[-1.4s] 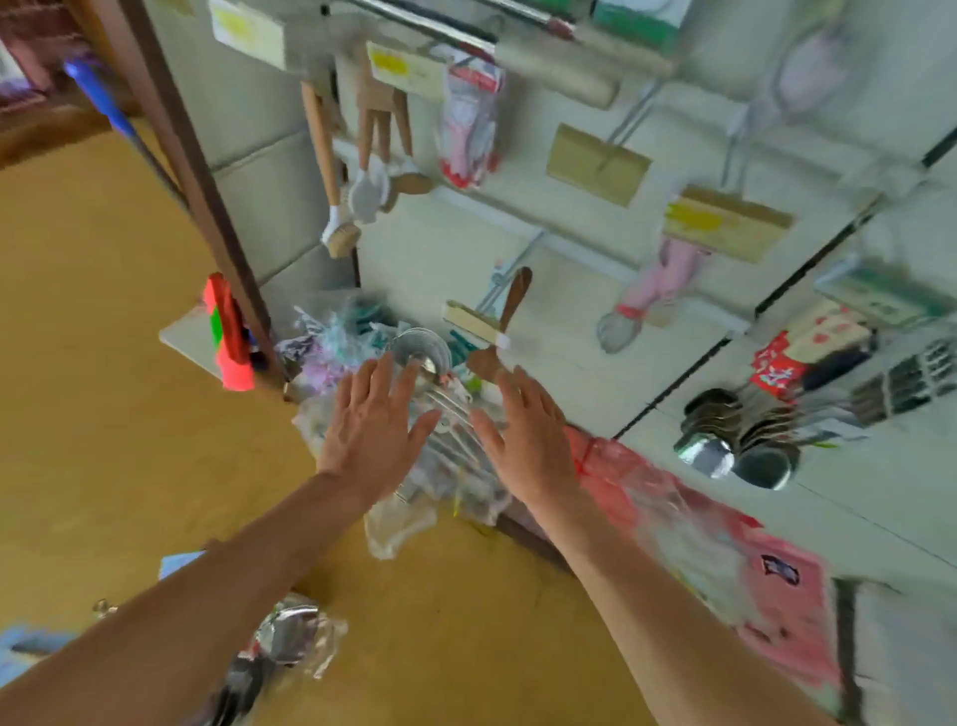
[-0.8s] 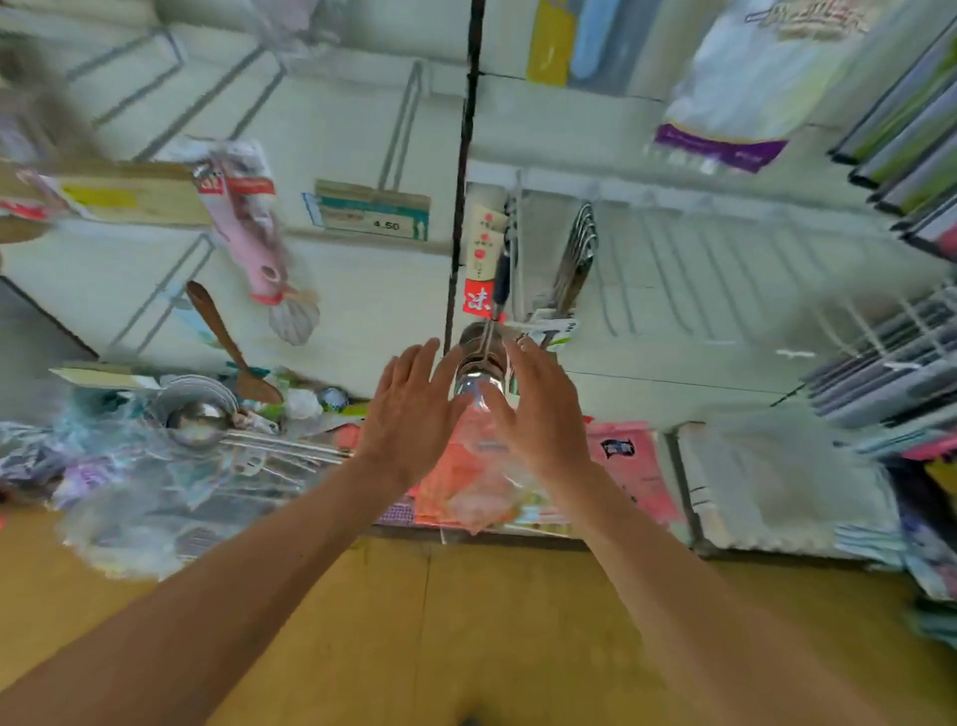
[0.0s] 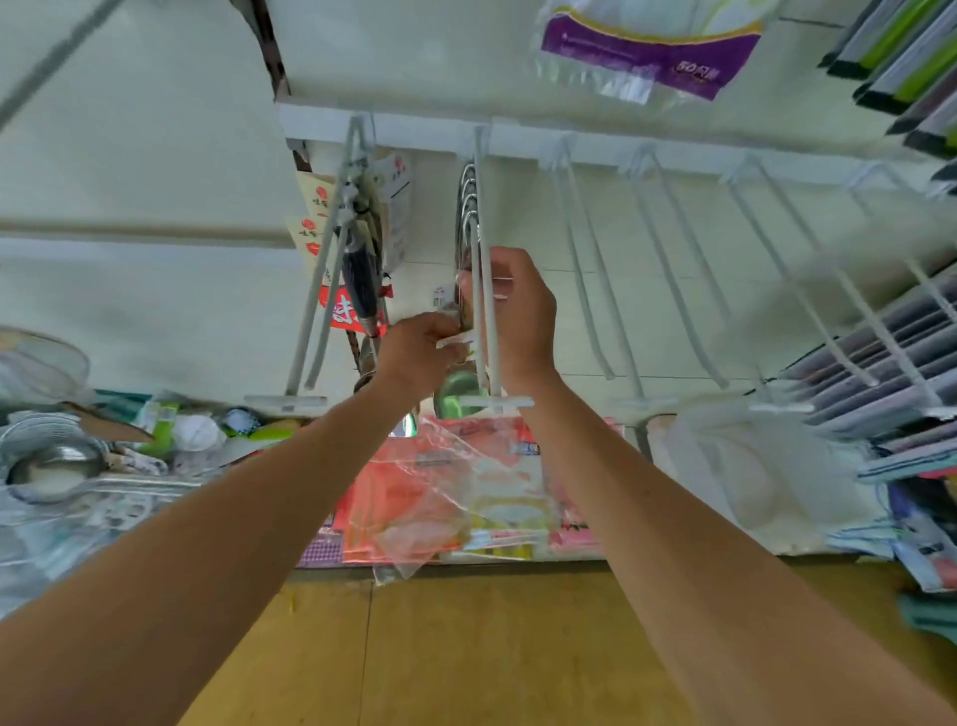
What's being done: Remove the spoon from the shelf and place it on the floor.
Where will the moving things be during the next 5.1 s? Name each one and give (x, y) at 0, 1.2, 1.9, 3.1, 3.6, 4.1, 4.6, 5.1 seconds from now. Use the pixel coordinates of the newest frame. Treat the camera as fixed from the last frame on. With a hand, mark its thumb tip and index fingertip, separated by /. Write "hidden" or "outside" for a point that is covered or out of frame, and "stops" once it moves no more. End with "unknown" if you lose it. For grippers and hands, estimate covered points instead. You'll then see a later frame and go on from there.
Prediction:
steel spatula spoon with white label: (467, 332) (468, 521) outside outside outside outside outside outside
left hand: (460, 347)/(456, 335) (424, 587)/(429, 570) outside outside outside outside outside unknown
right hand: (465, 278)/(475, 266) (448, 486)/(456, 478) outside outside outside outside outside unknown

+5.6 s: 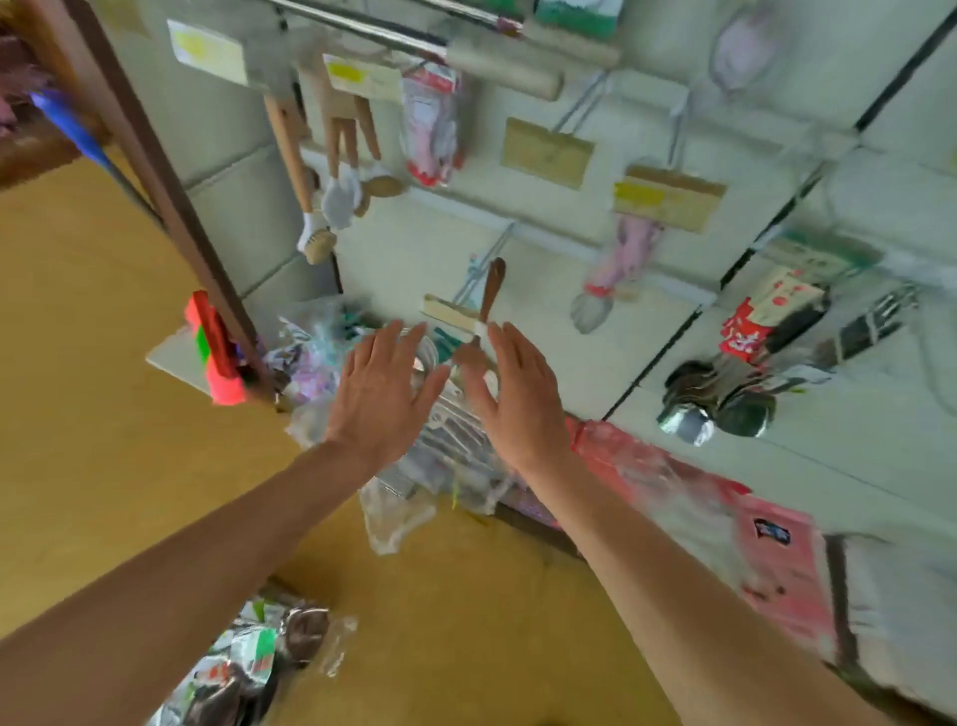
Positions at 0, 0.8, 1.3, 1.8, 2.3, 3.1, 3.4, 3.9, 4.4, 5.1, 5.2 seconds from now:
steel spatula spoon with white label: (804, 371) (804, 371) (813, 377) (829, 410) (840, 496) (473, 444) (244, 490) (28, 638) (152, 662) (172, 666) (166, 667)
left hand: (442, 366)/(416, 331) (820, 400)/(796, 393) (818, 394)/(802, 371) (832, 419)/(840, 416) (847, 502)/(849, 496) (470, 453)/(470, 443) (255, 503)/(247, 496) (51, 643)/(50, 636) (151, 662)/(146, 665) (152, 679)/(149, 690) (140, 681)/(133, 697)
right hand: (467, 363)/(493, 326) (872, 389)/(900, 379) (871, 347)/(877, 345) (875, 377)/(884, 374) (902, 462)/(917, 457) (459, 400)/(467, 386) (198, 451)/(209, 434) outside (79, 650)/(88, 638) (110, 663)/(108, 657) (102, 666)/(105, 657)

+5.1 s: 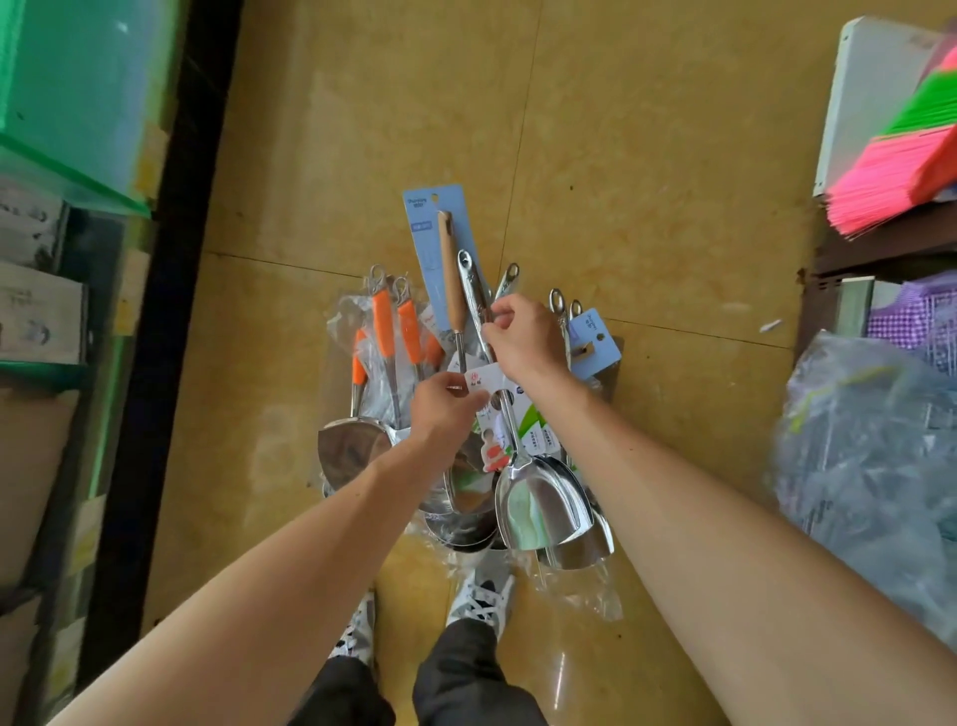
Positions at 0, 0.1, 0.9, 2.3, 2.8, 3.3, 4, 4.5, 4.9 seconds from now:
steel spatula spoon with white label: (505, 404) (505, 401) (531, 441) stops

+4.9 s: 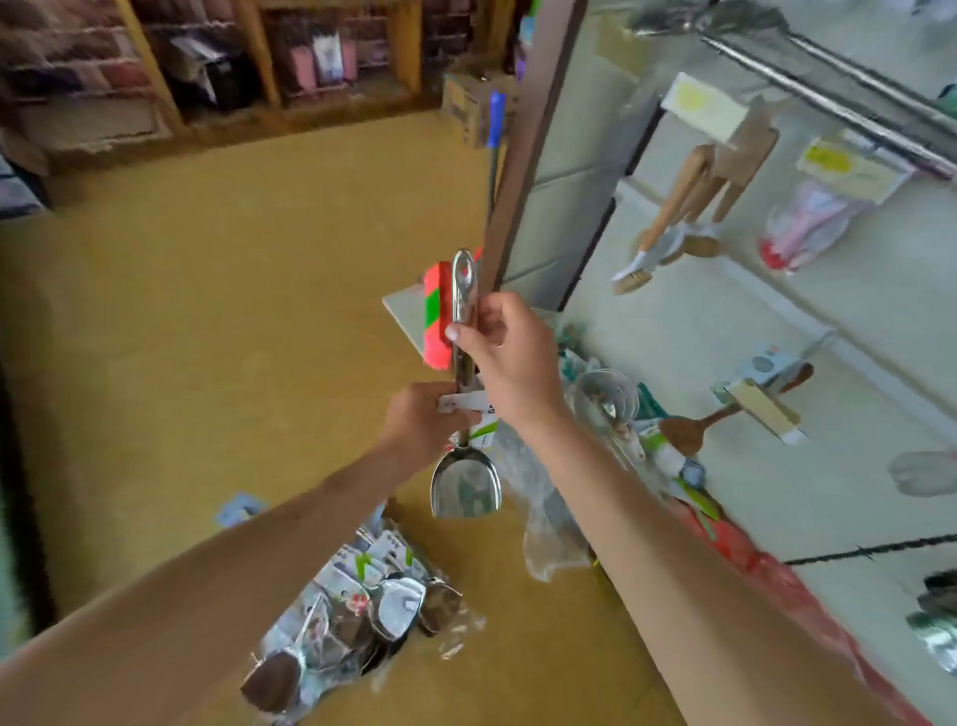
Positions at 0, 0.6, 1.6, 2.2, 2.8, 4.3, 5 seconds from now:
steel spatula spoon with white label: (464, 386) (289, 502) (337, 576) (349, 589) stops
left hand: (483, 419)/(480, 408) (304, 504)/(302, 499) (318, 562)/(309, 565) (296, 436)/(253, 408) (825, 472)/(779, 395) outside outside
right hand: (452, 329)/(469, 320) (237, 448)/(249, 439) (293, 529)/(307, 517) (322, 428)/(348, 388) (862, 517)/(895, 483) outside outside

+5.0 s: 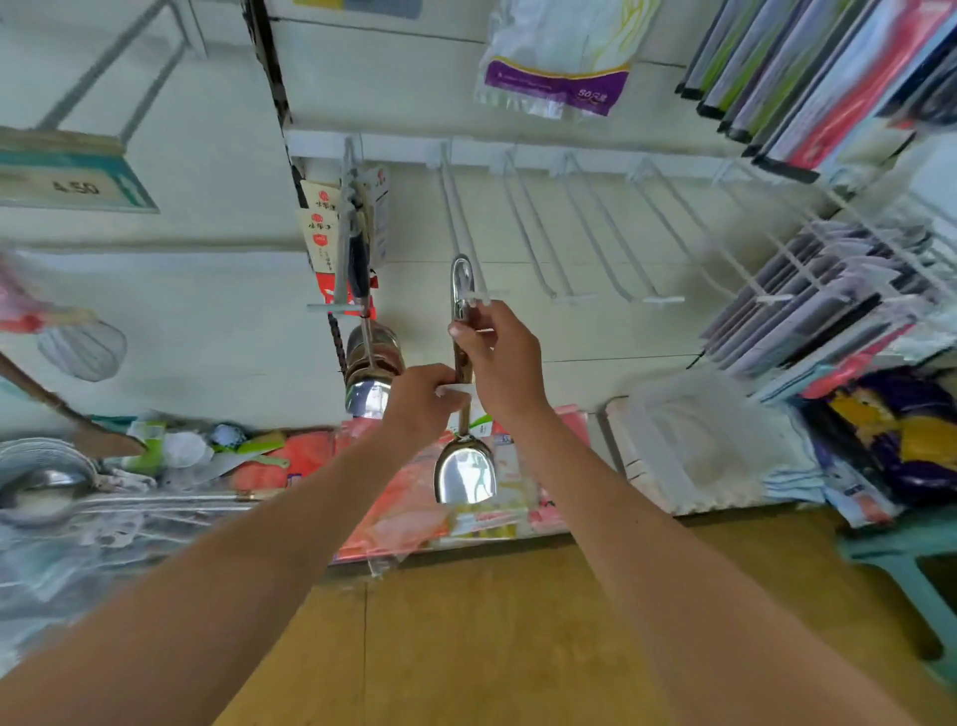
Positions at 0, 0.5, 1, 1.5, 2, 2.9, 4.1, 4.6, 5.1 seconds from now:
steel spatula spoon with white label: (464, 382) (275, 549) hidden hidden hidden outside outside outside hidden
left hand: (459, 398)/(459, 395) (322, 525)/(318, 532) outside unknown
right hand: (458, 328)/(460, 318) (270, 456)/(273, 436) outside unknown

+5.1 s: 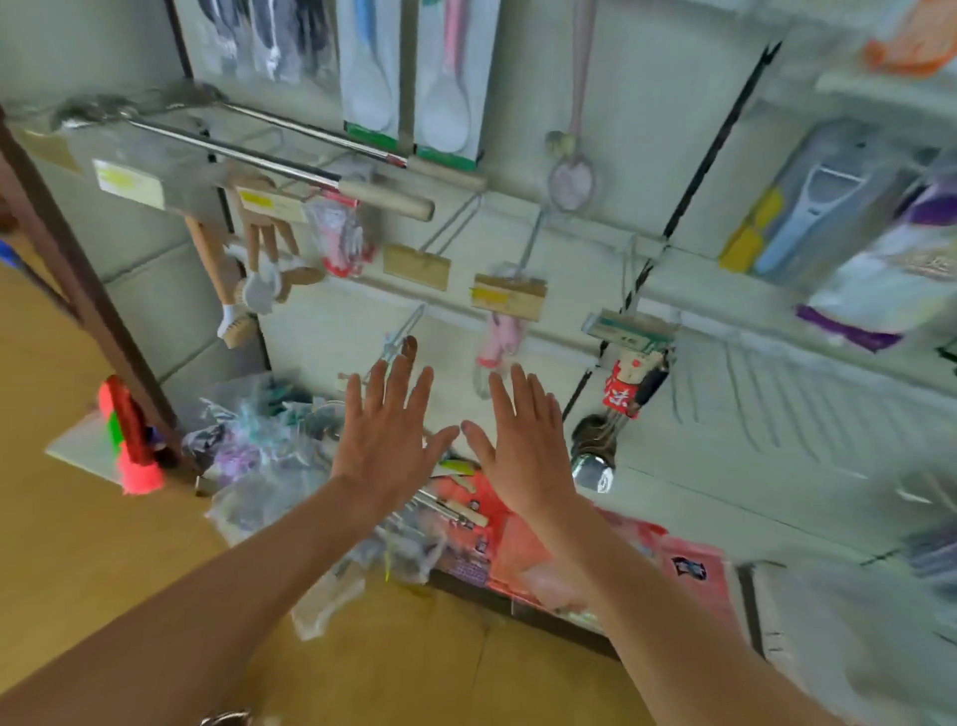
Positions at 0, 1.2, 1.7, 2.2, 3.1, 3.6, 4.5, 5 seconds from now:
black-handled spatula spoon with red card: (625, 419) (625, 419) (630, 414) (623, 430) (621, 519) (411, 462) outside outside
left hand: (455, 423)/(424, 361) (645, 438)/(615, 403) unknown
right hand: (467, 419)/(496, 379) (651, 437)/(669, 408) (652, 388)/(659, 378) (654, 395)/(658, 391) (651, 487)/(657, 478) (395, 423)/(401, 407) outside outside

